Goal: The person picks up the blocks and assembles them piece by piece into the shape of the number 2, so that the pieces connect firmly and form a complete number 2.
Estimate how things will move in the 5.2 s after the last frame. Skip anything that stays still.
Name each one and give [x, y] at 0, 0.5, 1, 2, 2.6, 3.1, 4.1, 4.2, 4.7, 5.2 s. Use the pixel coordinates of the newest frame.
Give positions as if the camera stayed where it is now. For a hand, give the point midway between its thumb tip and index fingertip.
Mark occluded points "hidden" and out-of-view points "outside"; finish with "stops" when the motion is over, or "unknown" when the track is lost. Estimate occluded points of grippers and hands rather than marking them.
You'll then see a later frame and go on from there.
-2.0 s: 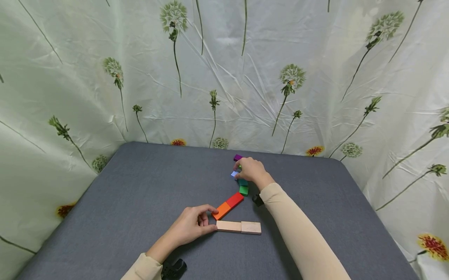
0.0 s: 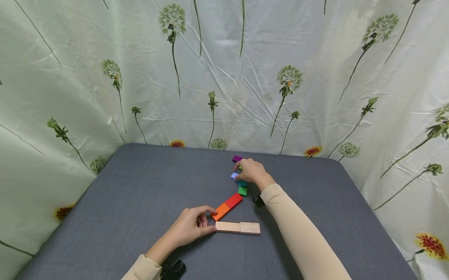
purple rectangular block: [238, 159] [238, 159] [238, 159] [238, 159] [238, 159] [238, 159] [228, 163] [227, 163] [224, 164] [219, 167]
right hand: [232, 177] [231, 177] [231, 177] [242, 167] [244, 161] [243, 161] [231, 165] [230, 165] [226, 166] [222, 168]

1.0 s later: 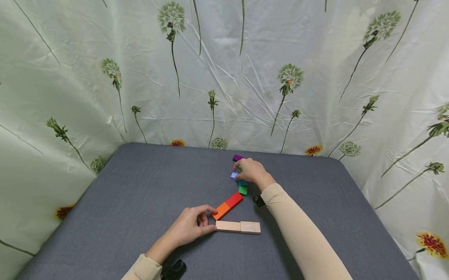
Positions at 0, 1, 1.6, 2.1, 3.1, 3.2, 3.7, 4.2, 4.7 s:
purple rectangular block: [238, 158] [238, 158] [238, 158] [238, 158] [228, 162] [228, 162] [224, 163] [219, 166] [218, 171]
right hand: [231, 177] [242, 166] [244, 160] [243, 160] [231, 164] [231, 164] [226, 165] [222, 168] [220, 172]

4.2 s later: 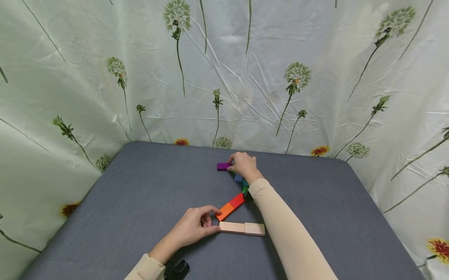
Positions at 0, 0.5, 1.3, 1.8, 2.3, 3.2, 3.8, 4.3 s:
purple rectangular block: [224, 166] [222, 171] [224, 176] stops
right hand: [226, 167] [225, 172] [227, 177] stops

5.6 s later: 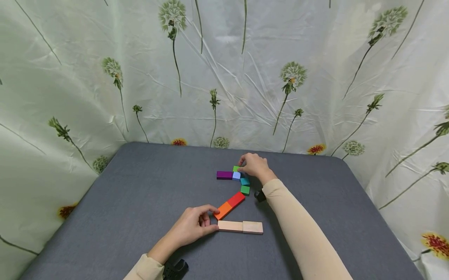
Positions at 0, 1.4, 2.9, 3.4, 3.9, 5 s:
lime green cube block: [236, 169] [238, 168] [228, 166] [218, 169] [209, 176] [210, 177]
right hand: [237, 169] [238, 169] [228, 168] [219, 171] [210, 177] [208, 177]

